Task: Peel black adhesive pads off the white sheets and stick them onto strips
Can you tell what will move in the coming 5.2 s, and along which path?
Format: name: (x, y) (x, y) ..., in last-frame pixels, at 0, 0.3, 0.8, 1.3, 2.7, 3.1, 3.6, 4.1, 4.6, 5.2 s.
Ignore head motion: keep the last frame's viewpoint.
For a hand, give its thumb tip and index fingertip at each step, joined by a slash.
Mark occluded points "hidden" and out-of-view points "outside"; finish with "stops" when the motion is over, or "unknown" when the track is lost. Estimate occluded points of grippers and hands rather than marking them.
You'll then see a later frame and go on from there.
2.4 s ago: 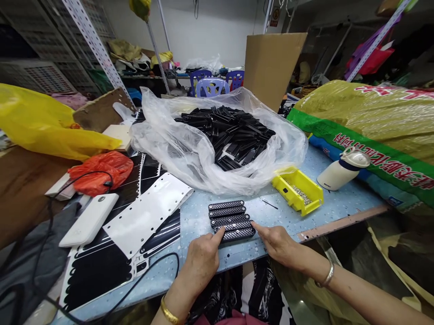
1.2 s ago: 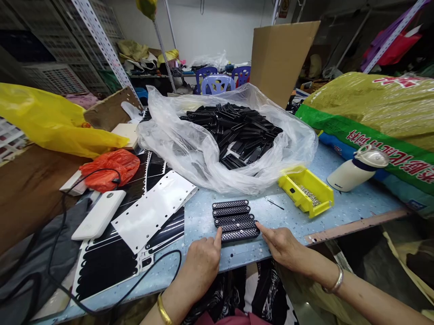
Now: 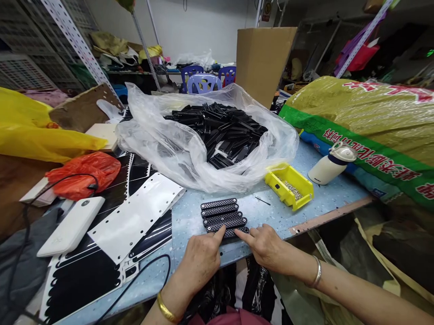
single black patterned strip: (230, 232) (229, 232) (229, 233) (228, 231) (227, 231) (226, 231) (225, 233) (219, 232) (224, 234) (226, 230)
left hand: (209, 243)/(225, 225) (208, 244)/(223, 226) (209, 243)/(223, 226) (213, 237)/(218, 221) (205, 256)/(209, 234) (203, 255)/(209, 235) (204, 251)/(205, 229) (216, 230)/(197, 205) (193, 209)/(193, 198) (200, 207)/(202, 199)
right hand: (257, 243)/(236, 230) (265, 242)/(243, 229) (265, 245)/(245, 230) (252, 232)/(248, 235) (254, 232)/(244, 231) (253, 232)/(244, 231) (241, 220)/(241, 225) (230, 211)/(229, 216) (296, 187)/(292, 185) (243, 202)/(234, 199)

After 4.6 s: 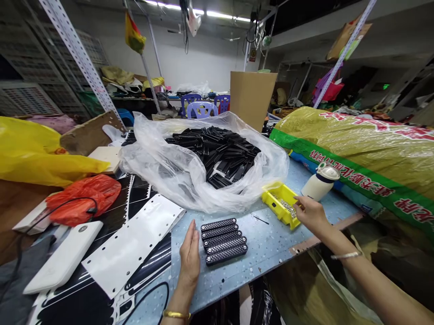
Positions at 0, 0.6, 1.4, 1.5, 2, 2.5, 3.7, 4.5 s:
white backing sheet with black pads: (133, 244) (133, 244) (133, 244) (133, 244) (133, 244) (133, 244) (173, 250) (157, 214)
black adhesive pad: hidden hidden hidden hidden hidden hidden (185, 264) (186, 215)
bunch of black patterned strips: (222, 236) (223, 233) (221, 233) (221, 233) (220, 234) (214, 244) stops
left hand: (196, 229)/(194, 219) (202, 227)/(204, 219) unknown
right hand: (292, 204)/(288, 202) (244, 220)/(234, 217) (244, 257)/(242, 237) (241, 256)/(240, 239) (241, 250)/(243, 237) (184, 223)/(183, 215) (210, 248)/(195, 245) (174, 216)/(178, 215)

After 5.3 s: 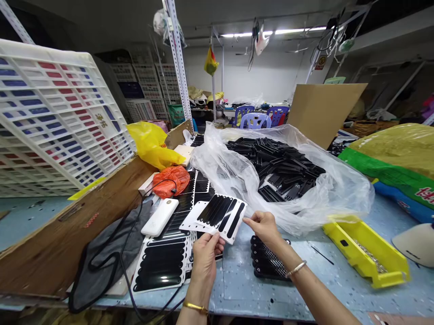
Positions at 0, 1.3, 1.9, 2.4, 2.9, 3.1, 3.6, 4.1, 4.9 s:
black adhesive pad: (235, 220) (269, 209) (269, 207) (278, 260) (287, 271) (285, 276) (286, 299) (296, 270) (277, 276)
single black patterned strip: (273, 272) (273, 272) (273, 272) (273, 272) (273, 272) (273, 272) (273, 272) (273, 272) (276, 281)
left hand: (222, 231)/(220, 237) (220, 234)/(217, 237) (228, 240)/(234, 235) (252, 239)/(258, 257) (271, 261)/(266, 269) (275, 267)/(270, 274) (273, 288)/(270, 297) (255, 275)/(252, 267) (263, 278)/(261, 268)
right hand: (239, 218)/(247, 226) (281, 208)/(280, 209) (286, 207)/(281, 207) (314, 272)/(302, 263) (307, 277)/(301, 266) (297, 281)/(292, 275) (300, 306)/(294, 303) (305, 277)/(302, 272) (295, 285)/(289, 280)

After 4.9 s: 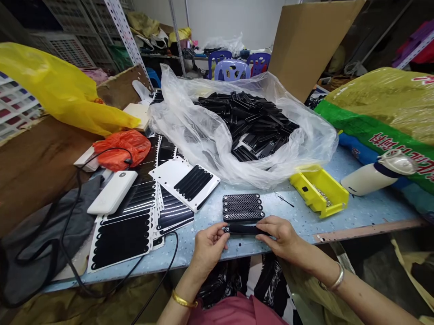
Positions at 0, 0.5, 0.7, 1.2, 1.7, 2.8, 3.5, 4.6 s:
left hand: (230, 234)/(230, 225) (230, 233)/(229, 225) (230, 234)/(229, 225) (230, 233)/(229, 226) (230, 233)/(230, 226) (232, 223)/(229, 226) stops
right hand: (258, 233)/(253, 230) (254, 233)/(250, 230) (254, 234)/(251, 232) (255, 234)/(252, 233) (255, 233)/(253, 234) (255, 233)/(256, 234) (254, 233)/(250, 230) (266, 230)/(266, 220)

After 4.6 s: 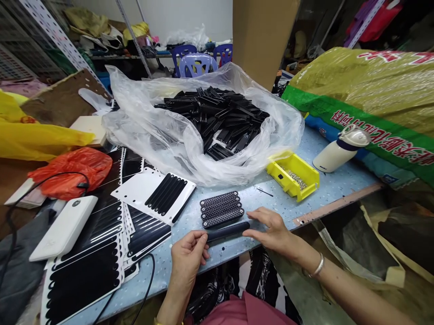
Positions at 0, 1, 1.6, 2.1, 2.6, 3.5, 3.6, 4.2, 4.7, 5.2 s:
left hand: (211, 233)/(208, 235) (226, 238)/(220, 228) (227, 234)/(224, 231) (229, 238)/(226, 234) (229, 239)/(227, 234) (228, 239)/(227, 234) (229, 240)/(227, 235) (229, 240)/(228, 235) (223, 241)/(225, 236) (222, 241)/(224, 239)
right hand: (245, 230)/(245, 219) (244, 236)/(246, 217) (235, 238)/(242, 223) (235, 236)/(242, 225) (234, 230)/(243, 230) (232, 237)/(238, 229) (230, 236)/(238, 232) (230, 229)/(242, 234) (229, 232)/(234, 228) (226, 232)/(240, 235)

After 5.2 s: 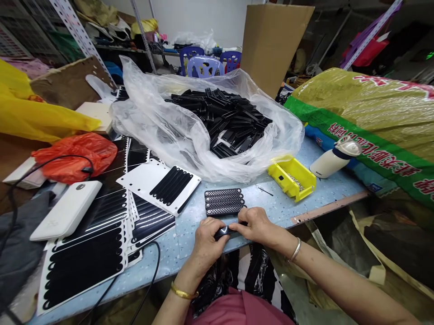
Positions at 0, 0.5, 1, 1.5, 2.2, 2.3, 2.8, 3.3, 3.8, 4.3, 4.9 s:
left hand: (225, 233)/(227, 230) (224, 228)/(226, 224) (228, 225)/(229, 231) (229, 226)/(230, 227) (225, 224)/(224, 223) (220, 227)/(217, 222) (210, 233)/(212, 230) (215, 234)/(216, 237) (215, 236)/(215, 234) (222, 241)/(228, 229) (206, 249)/(213, 230)
right hand: (229, 224)/(241, 229) (253, 216)/(253, 223) (243, 219)/(249, 228) (249, 217)/(247, 220) (245, 220)/(246, 224) (245, 220)/(247, 224) (245, 224)/(242, 223) (247, 246)/(231, 226) (240, 219)/(246, 222) (244, 214)/(251, 230) (244, 217)/(250, 232)

